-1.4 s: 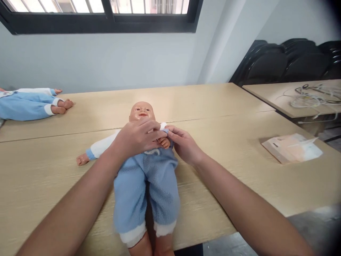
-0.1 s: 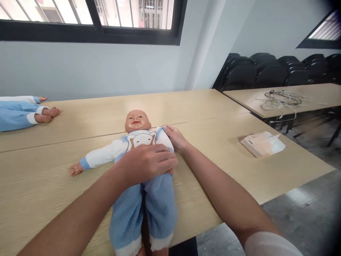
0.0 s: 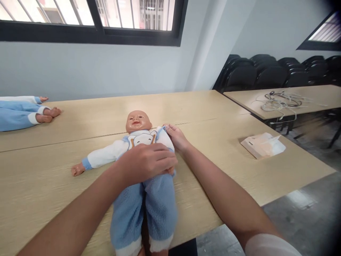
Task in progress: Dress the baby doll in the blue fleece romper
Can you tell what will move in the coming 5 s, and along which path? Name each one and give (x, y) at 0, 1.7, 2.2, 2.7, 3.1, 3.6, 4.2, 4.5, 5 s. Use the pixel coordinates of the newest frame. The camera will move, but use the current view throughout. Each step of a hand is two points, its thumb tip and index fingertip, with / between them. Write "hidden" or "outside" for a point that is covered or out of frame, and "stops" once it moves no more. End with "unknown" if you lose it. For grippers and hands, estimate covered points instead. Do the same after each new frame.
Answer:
baby doll: (143, 156) (139, 156) (137, 154) (135, 157) (133, 160) (133, 160) (131, 161) (134, 159) (131, 165)
blue fleece romper: (144, 186) (137, 175) (142, 173) (140, 170) (140, 170) (140, 170) (135, 175) (136, 176) (127, 200)
left hand: (171, 163)/(174, 165) (138, 118)/(131, 111) (163, 145)/(163, 139) (158, 186)/(162, 176) (113, 248)/(114, 246) (115, 251)/(118, 251) (110, 242)/(112, 251) (106, 253)/outside outside
right hand: (164, 126)/(164, 129) (166, 153)/(166, 154) (159, 138)/(157, 138) unknown

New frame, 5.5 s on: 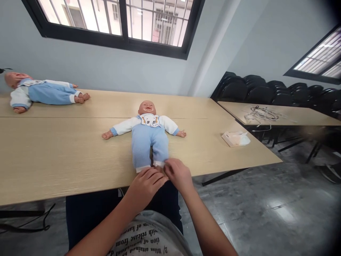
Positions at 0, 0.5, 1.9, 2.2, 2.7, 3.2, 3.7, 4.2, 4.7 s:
baby doll: (149, 129) (149, 130) (147, 131) (147, 131) (146, 133) (148, 132) (148, 133) (155, 128) (159, 127)
blue fleece romper: (150, 139) (149, 140) (147, 141) (146, 141) (145, 142) (147, 142) (147, 140) (152, 134) (154, 131)
left hand: (161, 182)/(169, 178) (159, 181)/(158, 179) (157, 183)/(158, 182) (156, 183)/(158, 181) (156, 184)/(157, 184) (148, 193)/(149, 185) (137, 157)/(135, 144) (138, 146)/(143, 135) (139, 140)/(140, 134)
right hand: (167, 165)/(164, 162) (167, 171)/(167, 167) (160, 133)/(161, 131) (160, 131)/(159, 131) (161, 133)/(160, 134) (163, 132)/(164, 127) (146, 155)/(139, 144) (143, 154)/(140, 140) (145, 148)/(143, 137)

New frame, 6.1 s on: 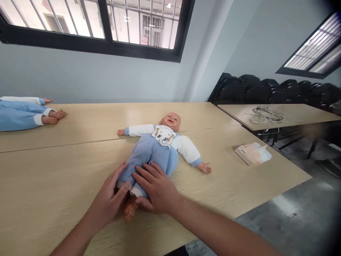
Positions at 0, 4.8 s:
baby doll: (159, 146) (128, 153)
blue fleece romper: (152, 156) (130, 160)
left hand: (126, 182)/(126, 165) (108, 164)/(108, 159)
right hand: (133, 204)/(132, 175) (145, 136)/(140, 135)

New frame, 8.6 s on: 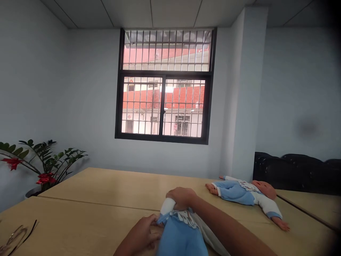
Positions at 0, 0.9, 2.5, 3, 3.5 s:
baby doll: (180, 229) (184, 232) (190, 225) (188, 221) (182, 224)
blue fleece romper: (181, 239) (183, 243) hidden (187, 228) (183, 238)
left hand: (161, 235)/(161, 230) (160, 228)/(159, 229) (193, 212)/(197, 212) unknown
right hand: (175, 208)/(170, 202) (201, 214)/(197, 218) unknown

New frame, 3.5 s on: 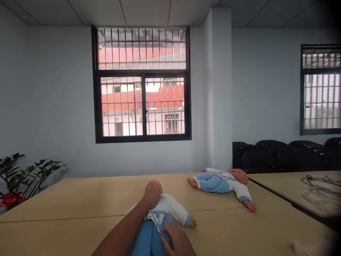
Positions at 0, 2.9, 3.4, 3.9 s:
baby doll: (156, 222) (154, 229) (153, 223) (144, 225)
blue fleece romper: (153, 236) hidden hidden outside
right hand: (161, 237)/(162, 238) (146, 237)/(135, 224) (143, 236)/(137, 217) (142, 209)/(132, 204)

